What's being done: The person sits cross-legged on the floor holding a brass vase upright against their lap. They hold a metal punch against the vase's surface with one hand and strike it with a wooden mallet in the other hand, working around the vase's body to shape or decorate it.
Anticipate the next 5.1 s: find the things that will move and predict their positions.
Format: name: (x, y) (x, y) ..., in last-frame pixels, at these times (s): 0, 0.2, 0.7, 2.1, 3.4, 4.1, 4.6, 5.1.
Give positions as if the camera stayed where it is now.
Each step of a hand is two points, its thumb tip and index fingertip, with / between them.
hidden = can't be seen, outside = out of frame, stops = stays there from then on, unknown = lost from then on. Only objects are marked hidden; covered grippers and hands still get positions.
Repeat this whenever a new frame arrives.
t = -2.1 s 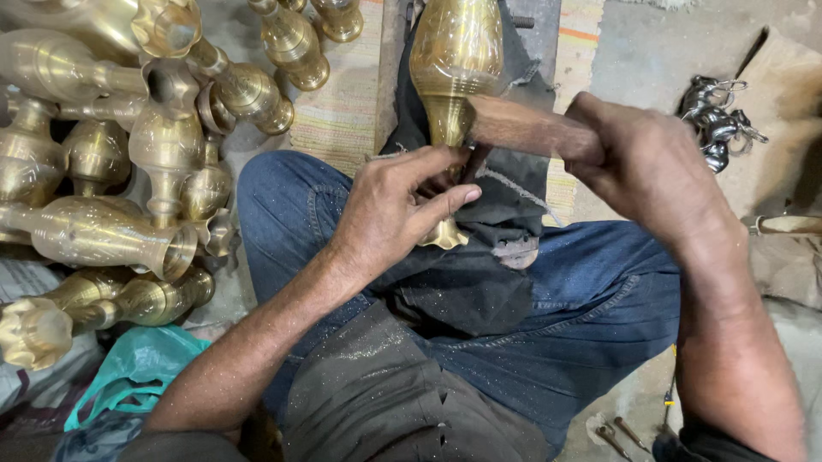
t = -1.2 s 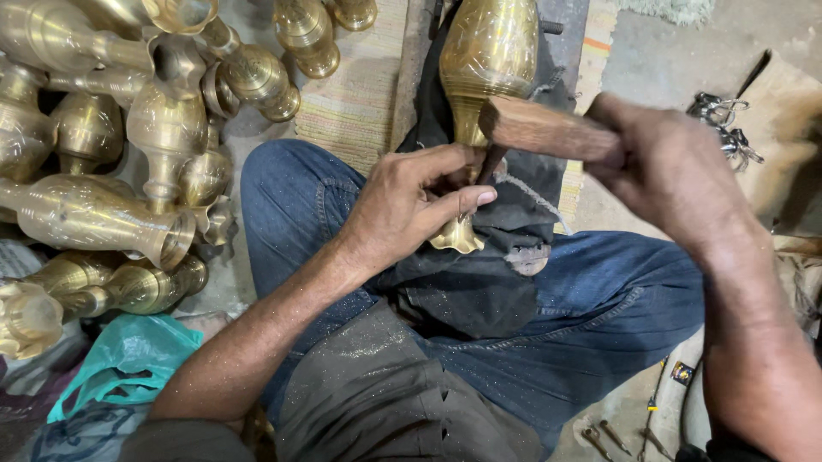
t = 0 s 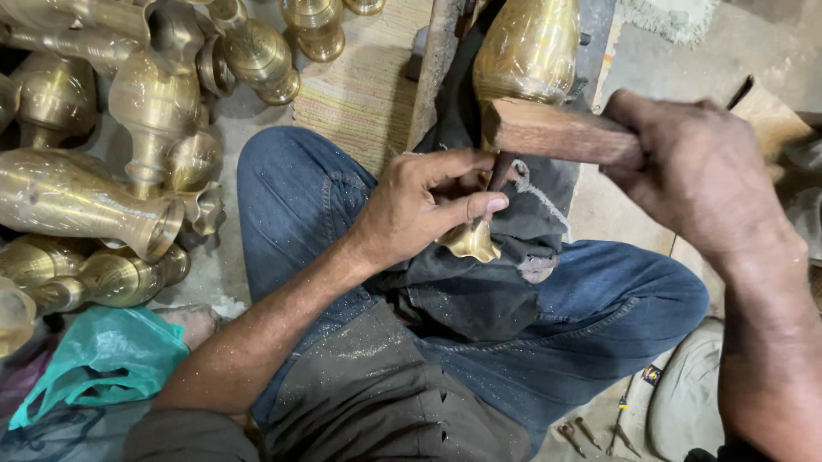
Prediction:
metal punch: (498, 175) (496, 176) (499, 171) (495, 178) (523, 145) (520, 151) (523, 144) (515, 147)
wooden mallet stick: (574, 135) (573, 134) (606, 110) (585, 139) (650, 91) (619, 130) (660, 88) (605, 117)
left hand: (492, 206)/(496, 169) (495, 205)/(499, 165) (493, 211)/(507, 173) (489, 211)/(504, 166) (516, 184)/(517, 145) (516, 182)/(513, 148) (514, 181)/(520, 140) (508, 183)/(517, 147)
right hand: (608, 163)/(619, 126) (608, 159)/(622, 130) (612, 139)/(635, 100) (628, 160)/(641, 137) (637, 137)/(679, 118) (645, 157)/(679, 138) (651, 142)/(700, 116) (647, 153)/(674, 118)

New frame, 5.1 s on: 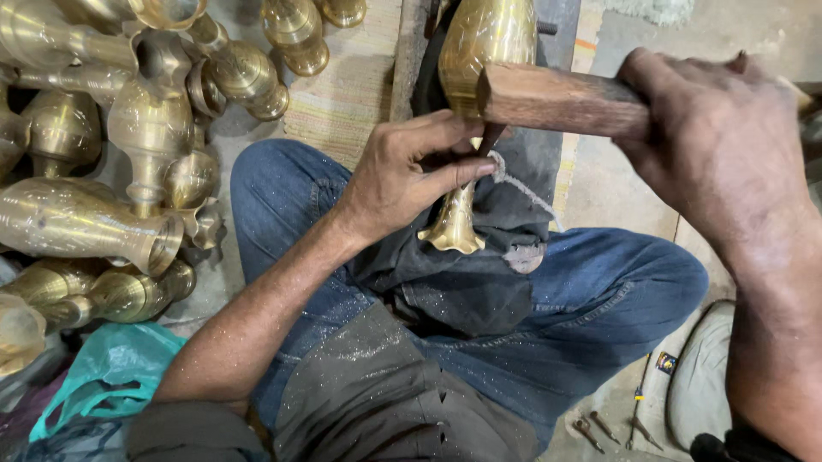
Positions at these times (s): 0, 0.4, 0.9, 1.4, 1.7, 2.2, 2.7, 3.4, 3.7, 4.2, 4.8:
brass vase with fluted rim: (469, 74) (469, 74) (469, 74) (469, 74) (469, 74) (469, 74) (469, 74) (481, 81) (474, 81) (470, 56) (506, 35)
metal punch: (488, 140) (485, 140) (481, 135) (476, 132) (473, 137) (463, 132) (467, 136) (336, 87) (402, 103) (458, 103) (442, 107)
wooden mallet stick: (573, 103) (574, 100) (584, 75) (617, 40) (560, 86) (595, 35) (550, 87) outside outside outside (590, 36)
left hand: (485, 176)/(490, 140) (485, 172)/(484, 133) (482, 173)/(491, 131) (478, 169)/(486, 127) (474, 173)/(483, 138) (469, 169)/(470, 143) (471, 168)/(468, 145) (346, 92)/(335, 61) (420, 122)/(409, 82) (482, 112)/(482, 76) (466, 118)/(449, 98)
right hand: (619, 135)/(638, 97) (623, 131)/(643, 87) (617, 95)/(643, 75) (606, 113)/(649, 97) (599, 98)/(627, 59) (597, 90)/(629, 56) (610, 110)/(617, 71) (511, 78)/outside (496, 75)/outside (464, 76)/outside (618, 50)/(647, 4)

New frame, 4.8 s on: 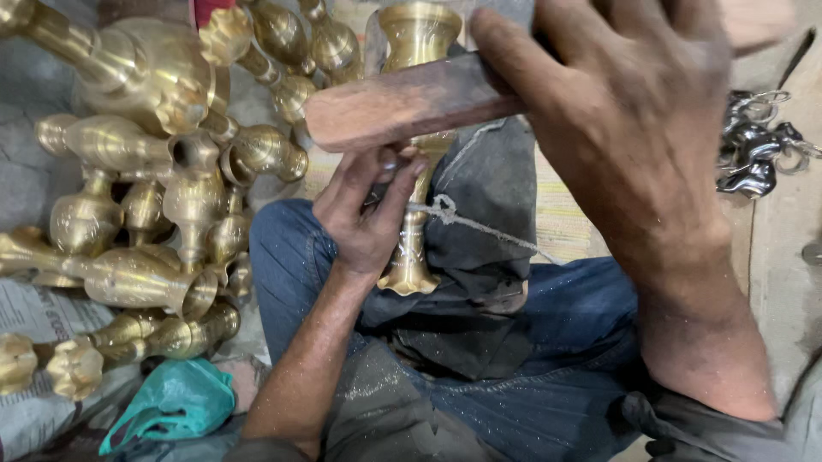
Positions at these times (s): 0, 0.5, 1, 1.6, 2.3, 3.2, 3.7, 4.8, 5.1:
metal punch: (387, 162) hidden hidden hidden hidden hidden hidden hidden (419, 147)
wooden mallet stick: (469, 87) (473, 129) (462, 132) (465, 133) (462, 127) (459, 123) (457, 129) (462, 119) (504, 84)
left hand: (414, 167)/(390, 153) (415, 180)/(393, 165) (413, 177)/(399, 164) (414, 177)/(398, 165) (416, 175)/(395, 162) (414, 174)/(400, 163) (418, 174)/(408, 162) (429, 168)/(416, 144) (430, 169)/(413, 138)
right hand: (506, 93)/(508, 51) (552, 112)/(560, 70) (555, 122)/(559, 88) (558, 112)/(560, 80) (563, 109)/(557, 88) (560, 96)/(550, 83) (559, 106)/(547, 98) (557, 92)/(544, 83) (556, 80)/(538, 69)

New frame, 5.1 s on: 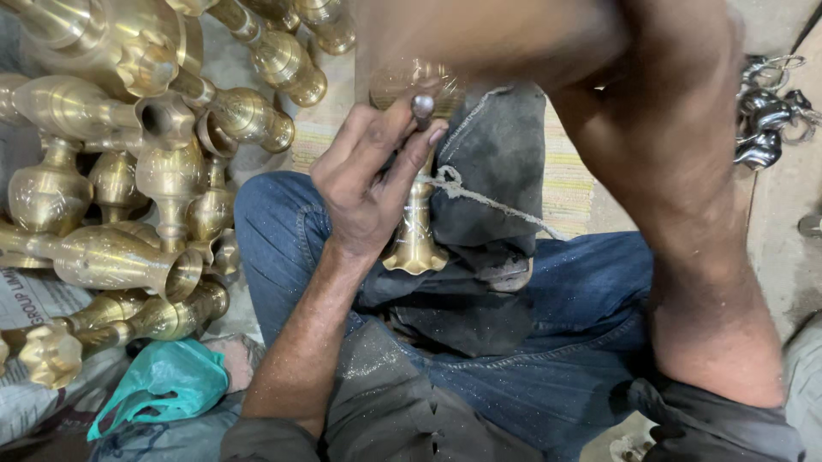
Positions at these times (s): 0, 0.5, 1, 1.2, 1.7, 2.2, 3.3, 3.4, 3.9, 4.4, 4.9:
metal punch: (421, 112) (427, 107) (426, 116) (431, 103) (428, 116) (430, 111) (433, 112) (439, 102) (436, 115) (449, 109) (314, 119)
wooden mallet stick: (527, 36) (601, 29) (484, 59) (552, 21) (493, 58) (499, 47) (499, 47) (570, 13) (503, 48) (550, 12) (467, 11)
left hand: (434, 137)/(415, 101) (437, 134)/(421, 92) (437, 132)/(428, 105) (435, 140)/(422, 99) (437, 132)/(425, 99) (437, 134)/(422, 91) (441, 138)/(426, 109) (434, 141)/(425, 93) (436, 147)/(427, 106) (433, 152)/(431, 103) (326, 127)/(307, 85)
right hand: (586, 31)/(569, 17) (613, 49)/(592, 24) (585, 68)/(576, 23) (563, 65)/(573, 17) (575, 57)/(583, 29) (581, 51)/(591, 18) (553, 41)/(564, 9) (561, 38)/(565, 11) (570, 41)/(575, 11) (561, 52)/(572, 25) (433, 104)/outside

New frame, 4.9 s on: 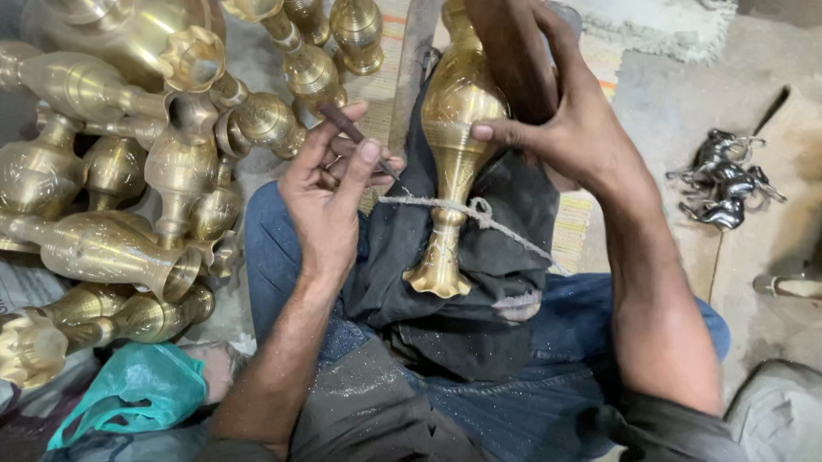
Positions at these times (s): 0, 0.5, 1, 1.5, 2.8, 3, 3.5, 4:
brass vase with fluted rim: (462, 128) (468, 105) stops
metal punch: (360, 139) (502, 144) (500, 145) (499, 139) (504, 136) (500, 137) (499, 140) (507, 136)
wooden mallet stick: (516, 64) (556, 71) (571, 95) (668, 109) (578, 97) (569, 102) (575, 102) (601, 100)
left hand: (371, 148)/(357, 106) (483, 182)/(498, 136) (486, 179)/(498, 133) (484, 178)/(498, 129) (489, 170)/(503, 128) (491, 169)/(499, 131) (487, 168)/(500, 129) (488, 170)/(507, 122)
right hand: (472, 140)/(529, 8) (528, 123)/(575, 87) (604, 125)/(631, 101) (604, 119)/(649, 142) (614, 133)/(635, 126) (596, 122)/(627, 131) (611, 128)/(639, 119) (630, 138)/(644, 119)

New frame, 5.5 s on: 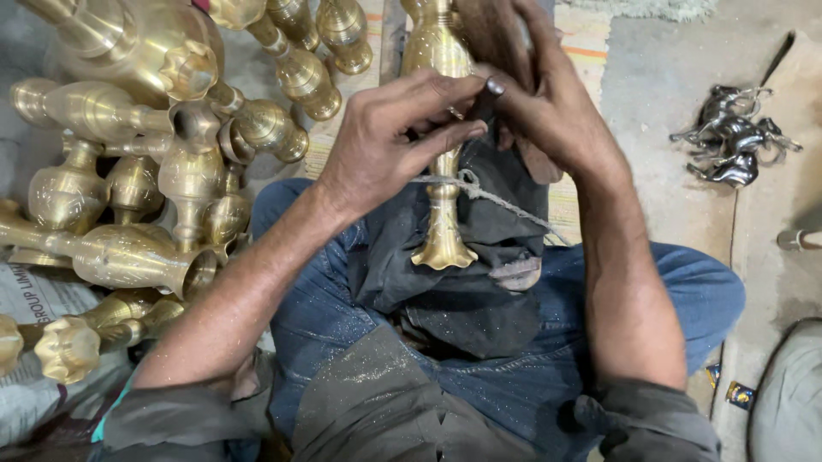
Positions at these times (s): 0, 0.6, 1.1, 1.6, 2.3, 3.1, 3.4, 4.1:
wooden mallet stick: (507, 64) (651, 45) (550, 69) (619, 48) (561, 60) (554, 68) (564, 58) (636, 55)
left hand: (471, 140)/(477, 84) (470, 136)/(480, 90) (473, 138)/(474, 107) (476, 135)/(484, 88) (474, 135)/(480, 88) (474, 133)/(478, 103) (474, 135)/(484, 86) (472, 133)/(480, 84)
right hand: (492, 88)/(520, 5) (588, 67)/(622, 51) (587, 87)/(614, 69) (577, 90)/(591, 97) (600, 69)/(632, 57) (595, 85)/(615, 70) (593, 87)/(625, 73) (588, 86)/(626, 85)

